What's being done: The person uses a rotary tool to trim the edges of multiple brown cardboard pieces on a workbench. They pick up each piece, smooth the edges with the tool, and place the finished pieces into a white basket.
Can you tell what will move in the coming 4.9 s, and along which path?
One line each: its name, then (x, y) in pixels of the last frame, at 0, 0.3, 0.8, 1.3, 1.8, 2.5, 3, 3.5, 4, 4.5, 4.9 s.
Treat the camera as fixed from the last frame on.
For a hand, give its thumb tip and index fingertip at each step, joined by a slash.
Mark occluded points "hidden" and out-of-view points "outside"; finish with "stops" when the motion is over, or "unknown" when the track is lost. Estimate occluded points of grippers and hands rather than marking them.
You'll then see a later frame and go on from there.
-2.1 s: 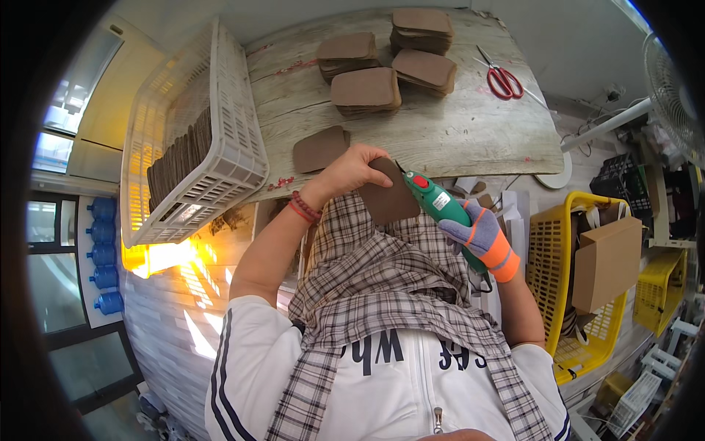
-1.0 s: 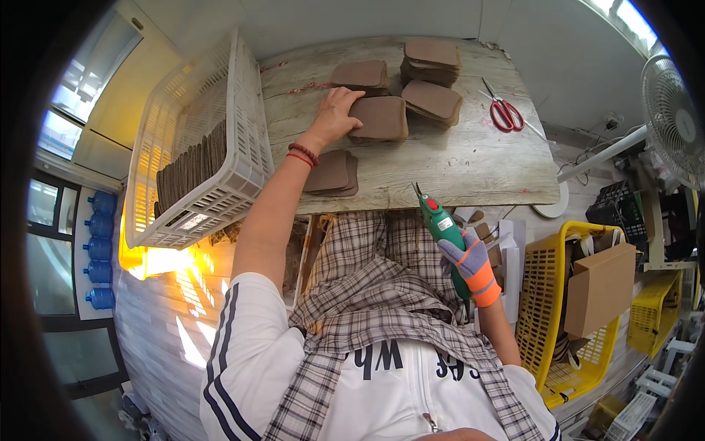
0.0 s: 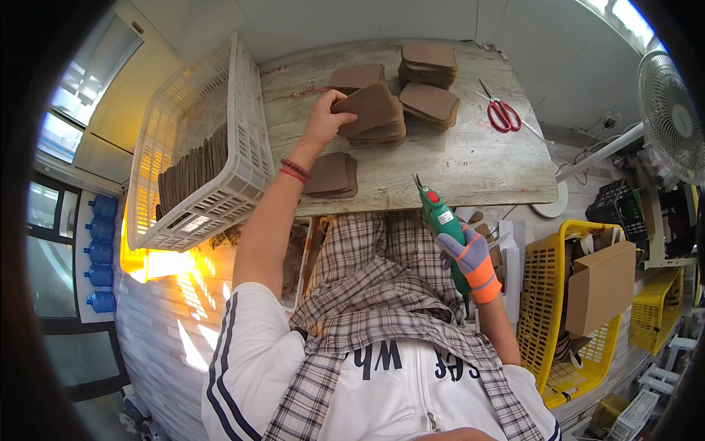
green electric trimming tool: (445, 224) (448, 206) (454, 201) (465, 193) (470, 215) (459, 220) (450, 228) (446, 234) (439, 231) (443, 224) (444, 225)
brown cardboard piece: (365, 110) (366, 116) (401, 133) (422, 158) (409, 169) (406, 200) (387, 192) (390, 200) (392, 217) (322, 169) (319, 170)
thin brown offcut strip: hidden hidden hidden hidden hidden hidden hidden hidden hidden (357, 171) (376, 175)
left hand: (357, 116)/(350, 103) (367, 127)/(361, 117) (402, 147)/(397, 133) (420, 173)/(419, 155) (394, 177)/(397, 158) (389, 201)/(396, 184) (374, 177)/(372, 167) (381, 184)/(381, 177) (392, 205)/(395, 197) (309, 160)/(308, 149) (344, 160)/(338, 142)
right hand: (440, 236)/(443, 231) (441, 220)/(445, 218) (445, 215)/(449, 212) (457, 205)/(460, 204) (466, 231)/(469, 220) (454, 236)/(455, 226) (448, 244)/(450, 237) (444, 251)/(448, 240) (435, 247)/(439, 235) (441, 238)/(442, 231) (442, 241)/(443, 235)

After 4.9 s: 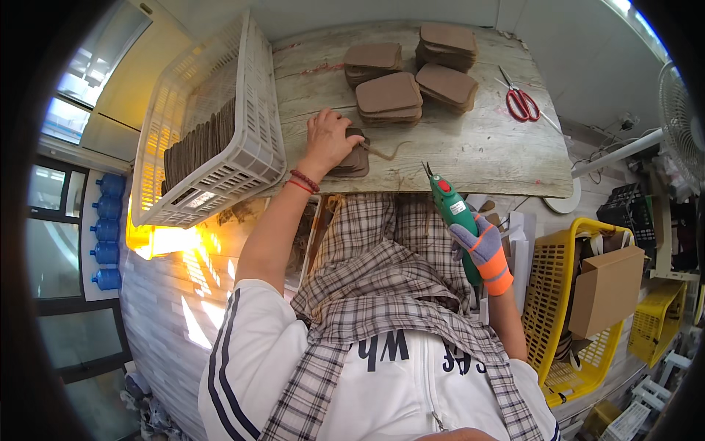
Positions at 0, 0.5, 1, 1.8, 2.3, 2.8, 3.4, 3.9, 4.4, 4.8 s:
green electric trimming tool: (456, 212) (462, 216) (471, 222) (460, 211) (469, 193) (476, 190) (489, 191) (473, 210) (470, 210) (462, 217)
brown cardboard piece: (387, 92) (387, 92) (387, 92) (386, 90) (405, 98) (430, 125) (433, 148) (414, 165) (404, 175) (393, 172)
thin brown offcut strip: (388, 155) (370, 115) hidden hidden hidden hidden hidden hidden hidden hidden
left hand: (355, 139)/(349, 121) (376, 140)/(380, 137) (333, 209)/(335, 205) (375, 93)/(363, 79) (407, 115)/(397, 96) (434, 140)/(427, 120) (427, 164)/(425, 141) (399, 173)/(411, 155) (391, 168)/(392, 155) (387, 157)/(387, 146)
right hand: (453, 227)/(454, 221) (459, 230)/(461, 226) (466, 232)/(468, 231) (455, 224)/(458, 221) (460, 208)/(465, 200) (467, 203)/(470, 197) (481, 208)/(483, 204) (468, 229)/(471, 216) (466, 228)/(468, 217) (459, 235)/(461, 229)

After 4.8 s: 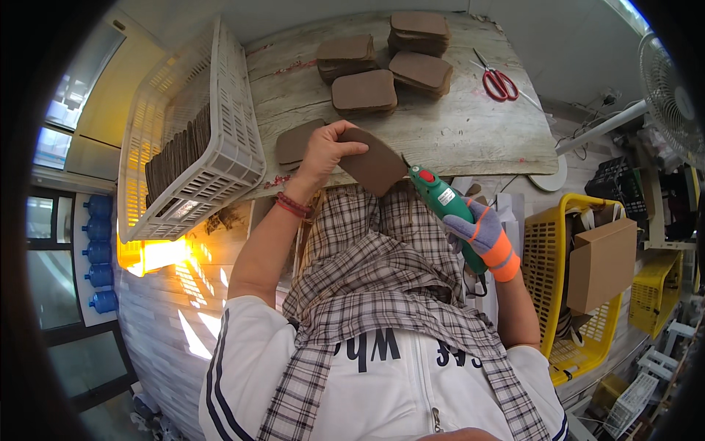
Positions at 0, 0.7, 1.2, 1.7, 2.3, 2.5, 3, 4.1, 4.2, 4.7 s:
green electric trimming tool: (446, 202) (426, 196) (445, 199) (446, 200) (445, 198) (446, 184) (447, 173) (458, 189) (456, 191) (446, 188)
brown cardboard piece: (372, 162) (379, 195) (307, 138) (296, 141) stops
brown cardboard piece: (363, 89) (363, 89) (363, 89) (363, 89) (365, 90) (347, 77) (384, 98) (383, 140) (382, 140) (389, 170)
left hand: (365, 147)/(364, 137) (381, 180)/(386, 169) (292, 131)/(282, 113) (353, 98)/(350, 76) (349, 99)/(346, 77) (351, 90)/(339, 83) (388, 114)/(381, 101) (375, 153)/(379, 128) (374, 154)/(379, 130) (377, 177)/(383, 157)
right hand: (445, 220)/(446, 214) (423, 213)/(426, 202) (443, 214)/(444, 209) (441, 213)/(444, 208) (441, 209)/(443, 204) (440, 199)/(444, 196) (440, 187)/(444, 185) (456, 208)/(458, 196) (454, 209)/(456, 196) (441, 206)/(445, 196)

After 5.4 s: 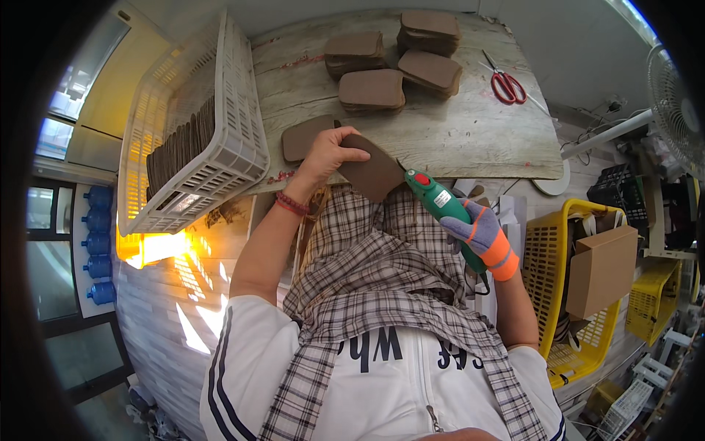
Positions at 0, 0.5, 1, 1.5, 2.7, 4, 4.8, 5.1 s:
green electric trimming tool: (443, 204) (430, 198) (444, 195) (447, 201) (454, 171) (451, 185) (442, 201) (437, 203)
brown cardboard piece: (371, 169) (379, 193) (306, 135) (312, 138) stops
brown cardboard piece: (370, 87) (370, 87) (370, 87) (370, 87) (400, 108) (393, 161) (365, 163) (370, 177)
left hand: (367, 155)/(366, 147) (382, 181)/(386, 169) (295, 129)/(288, 115) (357, 94)/(359, 70) (403, 121)/(396, 109) (381, 168)/(387, 148) (358, 151)/(358, 143) (369, 164)/(370, 156)
right hand: (442, 221)/(445, 214) (426, 215)/(429, 208) (440, 211)/(442, 204) (442, 213)/(445, 208) (446, 184)/(450, 181) (445, 204)/(450, 192) (441, 218)/(442, 210) (435, 220)/(437, 211)

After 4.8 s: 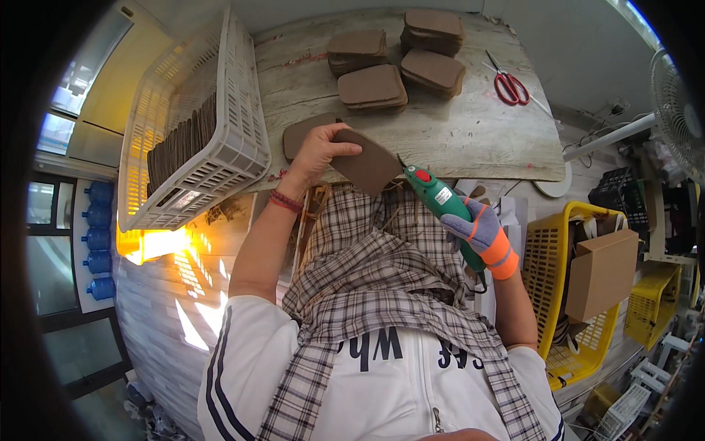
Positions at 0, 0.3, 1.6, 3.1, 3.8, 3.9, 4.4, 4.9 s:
green electric trimming tool: (444, 202) (438, 204) (447, 196) (472, 165) (457, 196) (455, 195) (453, 197) (445, 205)
brown cardboard piece: (367, 162) (372, 176) (311, 136) stops
brown cardboard piece: (368, 85) (368, 85) (370, 85) (429, 127) (395, 151) (395, 158) (382, 167) (376, 162)
left hand: (360, 149)/(360, 142) (371, 162)/(371, 155) (353, 95)/(344, 73) (423, 145)/(421, 130) (376, 159)/(384, 140) (379, 166)/(387, 147) (368, 157)/(369, 145) (368, 148)/(369, 138)
right hand: (442, 218)/(443, 211) (436, 220)/(438, 211) (443, 208)/(445, 201) (463, 180)/(466, 175) (451, 214)/(456, 200) (448, 213)/(454, 199) (449, 214)/(451, 207) (443, 222)/(446, 213)

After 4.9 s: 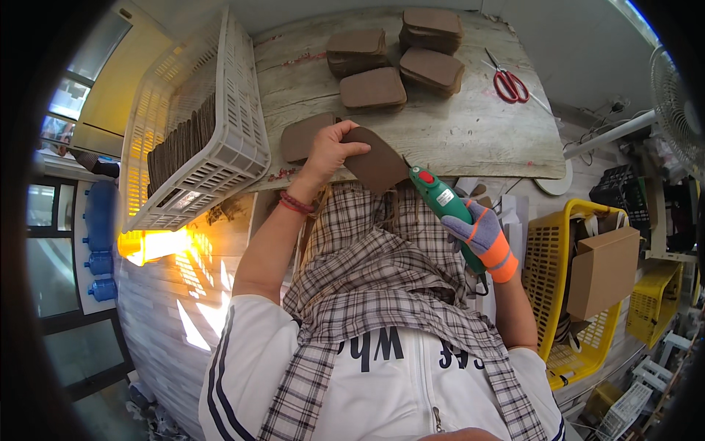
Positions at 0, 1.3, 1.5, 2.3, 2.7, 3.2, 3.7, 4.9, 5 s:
green electric trimming tool: (445, 203) (444, 193) (446, 196) (451, 175) (454, 174) (468, 167) (457, 196) (442, 205) (440, 206)
brown cardboard piece: (374, 160) (312, 135) stops
brown cardboard piece: (371, 87) (371, 87) (371, 87) (382, 86) (400, 100) (416, 135) (388, 148) (369, 170) (371, 174)
left hand: (368, 147)/(368, 137) (326, 110)/(316, 86) (357, 99)/(349, 74) (380, 101)/(376, 89) (400, 115)/(395, 102) (413, 150)/(412, 132) (373, 157)/(380, 136) (362, 156)/(363, 148) (366, 160)/(368, 152)
right hand: (443, 220)/(447, 211) (441, 207)/(443, 201) (441, 208)/(445, 203) (443, 190)/(448, 184) (446, 189)/(452, 182) (459, 182)/(463, 176) (454, 215)/(458, 201) (441, 222)/(444, 217) (440, 223)/(443, 216)

